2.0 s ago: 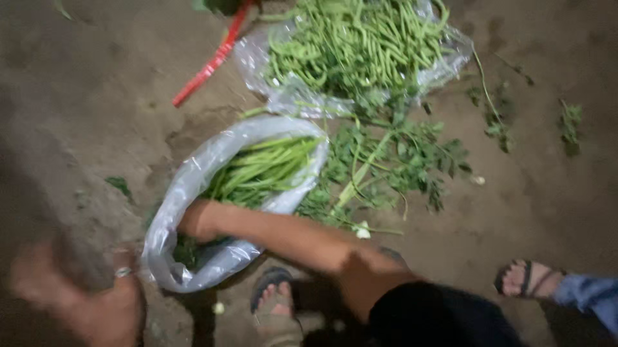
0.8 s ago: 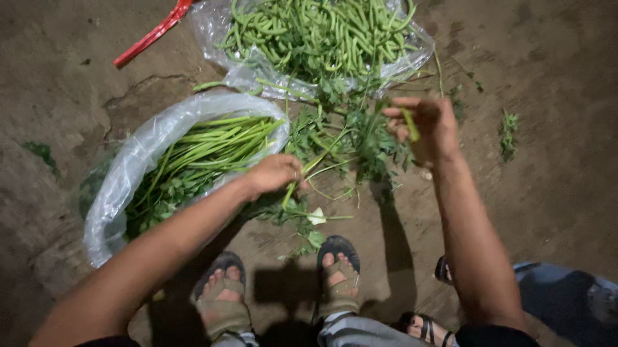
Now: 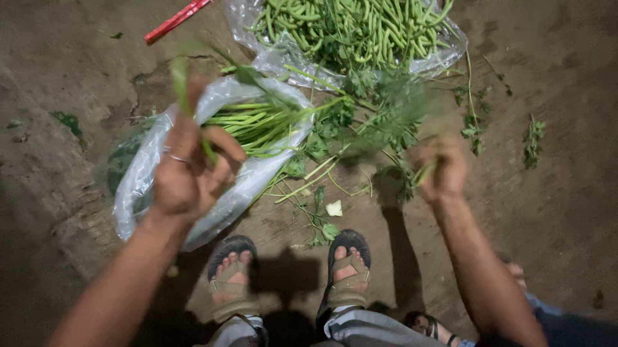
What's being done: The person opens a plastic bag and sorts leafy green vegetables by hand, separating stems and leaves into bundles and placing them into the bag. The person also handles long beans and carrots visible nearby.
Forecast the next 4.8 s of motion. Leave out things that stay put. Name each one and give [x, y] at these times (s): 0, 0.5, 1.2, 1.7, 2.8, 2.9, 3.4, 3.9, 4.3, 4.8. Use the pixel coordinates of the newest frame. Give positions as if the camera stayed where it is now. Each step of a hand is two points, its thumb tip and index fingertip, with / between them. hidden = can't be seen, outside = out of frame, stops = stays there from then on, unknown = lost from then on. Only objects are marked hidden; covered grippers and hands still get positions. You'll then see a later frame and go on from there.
bunch of leafy celery stalks: [193, 116] [279, 171] [275, 154] [248, 121] [206, 138] [203, 136] [231, 143] [250, 149] [247, 154] [242, 152]
thick leafy celery stalk: [406, 130] [366, 130] [365, 133] [399, 125] hidden hidden hidden hidden hidden hidden
left hand: [183, 130]/[201, 91] [305, 204]/[300, 187] [281, 146]/[288, 138] [252, 102]/[263, 92] [218, 139]/[241, 144] [215, 137]/[236, 143] [252, 153]/[266, 147] [268, 171]/[281, 164] [261, 177]/[275, 171] [252, 189]/[263, 186]
right hand: [432, 147]/[432, 148] [322, 151]/[332, 162] [335, 145]/[342, 153] [390, 128]/[383, 123] [335, 36]/[334, 30] [350, 37]/[350, 30] [388, 162]/[391, 152] [366, 118]/[367, 106] [387, 83]/[389, 86] [488, 77]/[484, 84]

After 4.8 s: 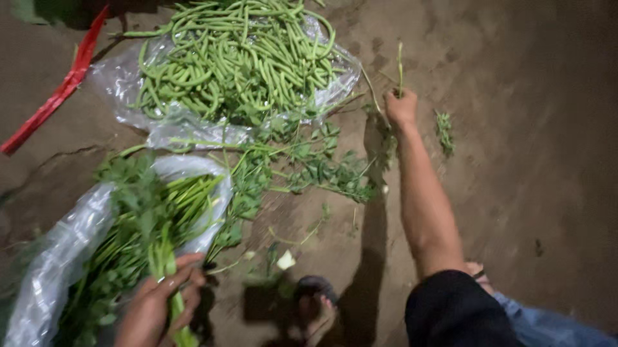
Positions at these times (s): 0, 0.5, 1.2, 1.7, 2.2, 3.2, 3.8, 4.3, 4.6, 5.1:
bunch of leafy celery stalks: [156, 241] [167, 238] [232, 122] [208, 216] [100, 221] [135, 172] outside outside outside [261, 269]
thin long celery sprig: [384, 120] [386, 100] [296, 161] hidden hidden hidden hidden hidden hidden hidden
left hand: [185, 271]/[198, 261] [192, 258]/[205, 253] [278, 153]/[286, 136] [191, 207]/[244, 210] [124, 217]/[148, 204] [174, 185]/[202, 173] [61, 283]/[121, 226] outside/[3, 277] outside [246, 291]/[242, 286]
right hand: [385, 87]/[385, 93] [396, 71]/[398, 79] [294, 146]/[279, 145] [253, 258]/[226, 252] [289, 159]/[285, 146] [298, 253]/[286, 232] [303, 128]/[315, 117] [341, 182]/[336, 164] [325, 194]/[320, 202] [322, 283]/[312, 278]

